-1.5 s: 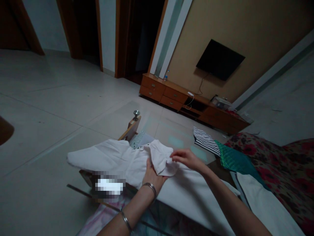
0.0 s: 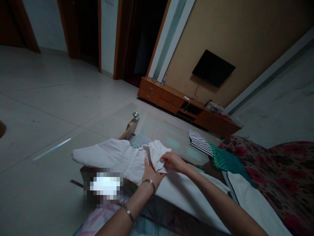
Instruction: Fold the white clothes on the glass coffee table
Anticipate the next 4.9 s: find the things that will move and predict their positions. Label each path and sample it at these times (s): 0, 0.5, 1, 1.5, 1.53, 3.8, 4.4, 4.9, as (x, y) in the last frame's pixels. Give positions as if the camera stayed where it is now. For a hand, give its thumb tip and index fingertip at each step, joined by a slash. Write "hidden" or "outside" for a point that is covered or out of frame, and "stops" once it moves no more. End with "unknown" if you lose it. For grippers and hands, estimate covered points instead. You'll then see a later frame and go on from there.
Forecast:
long white garment: (169, 181) (169, 181) (168, 175) (158, 175) (158, 176) (190, 189) (187, 188) (170, 179)
left hand: (167, 172)/(167, 160) (165, 167)/(166, 163) (163, 168)/(161, 158) (149, 161)/(146, 152) (149, 161)/(146, 152) (154, 150)/(153, 148) (143, 148)/(141, 147) (123, 144)/(126, 144)
right hand: (166, 164)/(162, 161) (164, 172)/(158, 158) (165, 142)/(164, 143) (149, 146)/(149, 140) (151, 146)/(151, 140) (155, 180)/(152, 176) unknown

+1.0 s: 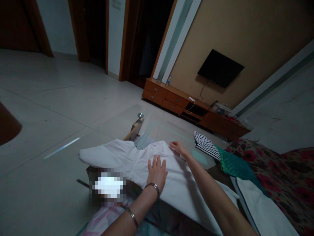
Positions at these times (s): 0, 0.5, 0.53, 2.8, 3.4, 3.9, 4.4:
long white garment: (173, 178) (163, 178) (162, 178) (196, 195) (192, 193) (175, 182) (171, 182)
left hand: (167, 171)/(165, 161) (153, 163)/(150, 153) (153, 163)/(150, 153) (159, 153)/(158, 151) (148, 150)/(146, 149) (128, 145)/(130, 145) (163, 172)/(164, 162)
right hand: (169, 144)/(168, 145) (153, 148)/(153, 141) (155, 147)/(155, 141) (160, 183)/(156, 179) unknown

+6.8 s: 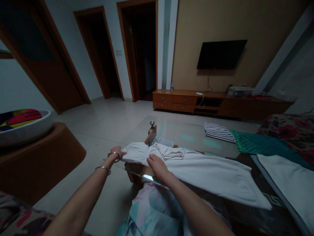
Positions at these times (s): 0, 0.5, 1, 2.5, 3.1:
long white garment: (186, 168) (193, 169) (207, 172) (199, 168) (196, 165)
left hand: (126, 152)/(122, 150) (139, 137)/(138, 140) (171, 142)/(172, 140) (153, 146)/(155, 148) (171, 162)/(173, 155)

